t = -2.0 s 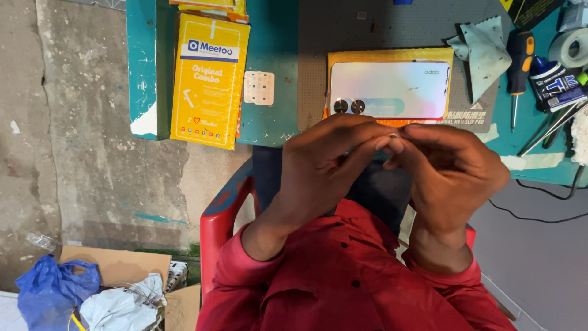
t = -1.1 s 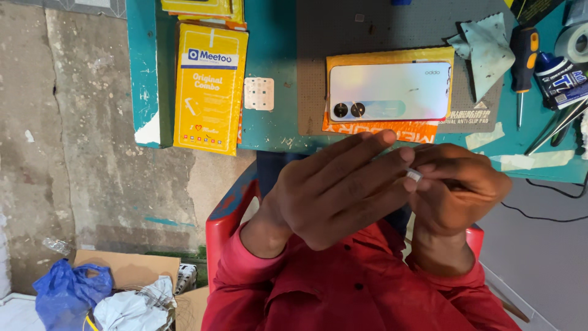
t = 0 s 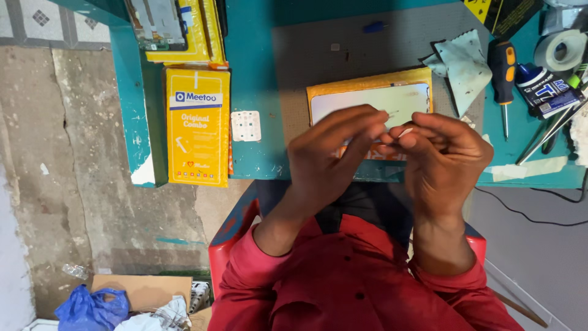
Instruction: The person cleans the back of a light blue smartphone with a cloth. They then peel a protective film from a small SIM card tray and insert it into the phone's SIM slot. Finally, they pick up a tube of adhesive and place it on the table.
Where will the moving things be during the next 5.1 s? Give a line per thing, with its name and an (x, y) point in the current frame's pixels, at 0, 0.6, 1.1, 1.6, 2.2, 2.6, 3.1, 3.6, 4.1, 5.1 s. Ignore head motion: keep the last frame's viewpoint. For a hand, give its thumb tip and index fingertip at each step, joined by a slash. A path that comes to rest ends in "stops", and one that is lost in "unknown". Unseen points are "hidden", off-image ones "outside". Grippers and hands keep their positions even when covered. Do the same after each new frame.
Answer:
small SIM card tray: hidden (380, 124) (378, 126) (374, 137) (359, 149) (349, 137) (348, 137) (349, 134) (350, 143) hidden
white nano SIM card: (405, 132) (404, 134) (394, 133) (388, 139) (365, 154) (351, 144) (348, 141) (348, 139) (351, 144) (362, 148)
left hand: (377, 130)/(380, 112) (369, 135)/(375, 118) (364, 141)/(364, 126) (363, 153)/(369, 131) (356, 159)/(358, 135) (345, 148)/(340, 121) (346, 146)/(343, 120) (347, 147)/(343, 119) (341, 154)/(347, 137) (352, 160)/(357, 157)
right hand: (411, 135)/(419, 118) (409, 135)/(413, 132) (400, 137)/(404, 129) (393, 140)/(398, 135) (371, 153)/(371, 143) (358, 142)/(360, 130) (355, 139)/(360, 126) (356, 138)/(362, 125) (358, 143)/(370, 121) (367, 146)/(375, 135)

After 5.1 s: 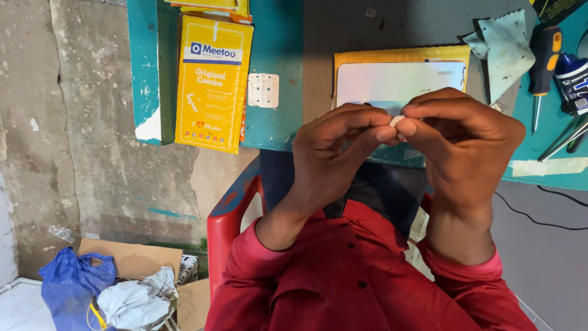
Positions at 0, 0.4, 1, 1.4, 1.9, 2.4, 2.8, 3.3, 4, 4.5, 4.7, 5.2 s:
white nano SIM card: (396, 120) (396, 120) (397, 119) (401, 112) (405, 103) (419, 102) (416, 106) (413, 111) (404, 112) (397, 116) (395, 115) (392, 116)
left hand: (384, 133)/(389, 130) (383, 130)/(390, 126) (384, 130)/(393, 126) (376, 126)/(385, 120) (391, 129)/(394, 111) (384, 124)/(387, 104) (388, 126)/(389, 103) (388, 122)/(390, 108) (387, 120)/(398, 108) (381, 117)/(395, 115) stops
right hand: (403, 119)/(413, 108) (401, 121)/(415, 108) (398, 120)/(413, 108) (392, 118)/(400, 111) (411, 104)/(421, 96) (423, 102)/(432, 93) (421, 109)/(429, 98) (417, 113)/(425, 102) (410, 112)/(413, 99) (401, 113)/(422, 80) (400, 112)/(418, 80) (398, 112)/(412, 90)

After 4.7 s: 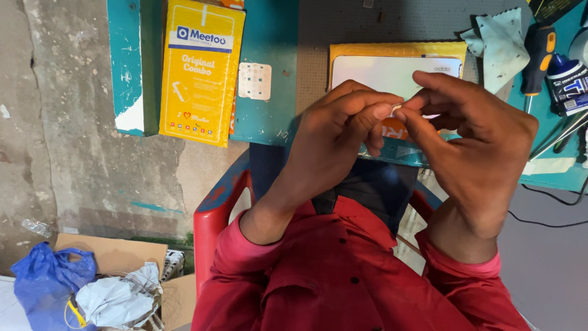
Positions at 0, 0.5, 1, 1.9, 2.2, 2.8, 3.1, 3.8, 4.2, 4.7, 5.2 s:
small SIM card tray: (395, 108) (393, 109) (380, 105) (394, 109) (395, 108) (388, 103) (359, 105) (335, 91) (341, 87) (363, 95) (369, 93)
white nano SIM card: (397, 109) (395, 109) (401, 105) (403, 111) (406, 109) (400, 106) (369, 108) (343, 96) (350, 93) (369, 101) (382, 99)
red and white nano SIM card: (368, 3) (368, 3) (368, 3) (368, 3) (368, 3) (368, 3) (368, 3) hidden hidden (381, 100) (410, 94)
left hand: (383, 111)/(400, 107) (384, 107)/(402, 107) (386, 117)/(393, 86) (385, 118)/(393, 101) (385, 118)/(396, 92) (388, 120)/(394, 107) (361, 121)/(368, 113) (334, 103)/(341, 105) (343, 102)/(348, 104) (367, 113)/(371, 109) (373, 112)/(376, 110)
right hand: (403, 106)/(424, 71) (400, 106)/(417, 82) (412, 102)/(419, 96) (410, 113)/(417, 104) (414, 109)/(421, 102) (407, 105)/(415, 100) (375, 112)/(381, 97) (377, 5)/outside (377, 19)/outside (384, 102)/(394, 90) (404, 99)/(404, 83)

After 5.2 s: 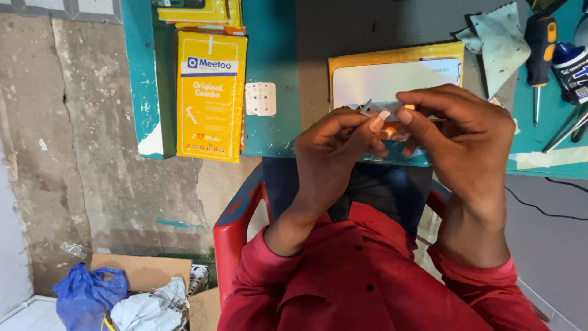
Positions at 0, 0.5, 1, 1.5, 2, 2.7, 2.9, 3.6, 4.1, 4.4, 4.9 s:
small SIM card tray: (370, 109) (393, 118) (401, 112) (414, 104) (423, 116) (408, 122) (407, 121) (409, 123) (419, 124) (418, 124) (413, 132)
white nano SIM card: (383, 114) (402, 121) (416, 117) (471, 110) (471, 110) (470, 109) (470, 109) (470, 109) hidden hidden hidden
red and white nano SIM card: (409, 108) hidden hidden hidden hidden (456, 134) (445, 142) (448, 137) (434, 128) (426, 127) (420, 131)
left hand: (375, 127)/(378, 124) (394, 139)/(399, 122) (399, 117)/(409, 122) (411, 117)/(414, 105) (413, 120)/(412, 102) (403, 133)/(404, 111) (403, 130)/(403, 111) (402, 132)/(402, 111) (407, 133)/(411, 111) (409, 134)/(414, 110) (400, 140)/(405, 128)
right hand: (403, 113)/(402, 98) (409, 117)/(407, 110) (431, 119)/(427, 101) (486, 111)/(483, 102) (482, 107)/(492, 96) (463, 133)/(459, 132) (450, 139)/(451, 134) (451, 136)/(462, 127) (435, 130)/(448, 105) (426, 130)/(438, 113) (422, 134)/(428, 120)

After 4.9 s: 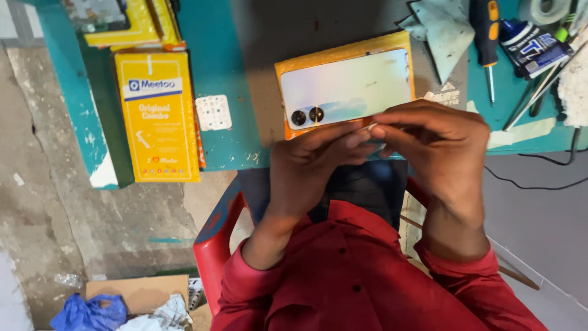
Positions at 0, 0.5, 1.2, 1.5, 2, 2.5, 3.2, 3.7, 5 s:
white nano SIM card: hidden hidden (417, 100) (399, 132) (366, 134) (361, 134) (358, 136) (358, 136) (361, 128)
left hand: (354, 139)/(359, 125) (339, 136)/(344, 123) (342, 130)/(353, 120) (346, 134)/(359, 123) (352, 133)/(364, 124) (349, 131)/(362, 124) (347, 130)/(360, 123) (348, 131)/(362, 123) (352, 137)/(359, 118)
right hand: (377, 128)/(381, 114) (459, 87)/(463, 73) (427, 105)/(436, 96) (412, 127)/(411, 121) (370, 134)/(370, 119) (362, 133)/(363, 119) (359, 137)/(361, 121) (358, 136)/(360, 118) (363, 124)/(371, 105)

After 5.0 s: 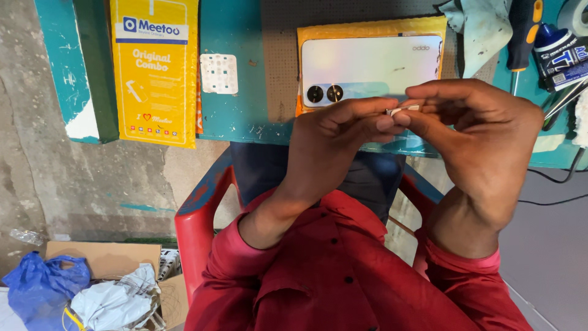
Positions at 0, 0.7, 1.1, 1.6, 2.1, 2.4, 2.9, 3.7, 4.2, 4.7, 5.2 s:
left hand: (384, 120)/(394, 101) (385, 119)/(396, 109) (389, 121)/(394, 109) (390, 123)/(393, 104) (392, 123)/(395, 107) (390, 115)/(400, 111) (383, 111)/(398, 108) (389, 120)/(397, 101) (392, 115)/(399, 108) (395, 117)/(402, 110) (389, 113)/(397, 103)
right hand: (402, 108)/(416, 87) (404, 108)/(417, 90) (405, 111)/(421, 96) (413, 105)/(422, 95) (413, 108)/(425, 100) (416, 104)/(431, 87) (406, 107)/(424, 94) (408, 106)/(423, 96) (408, 110)/(426, 98) (416, 106)/(428, 96) (411, 107)/(425, 90)

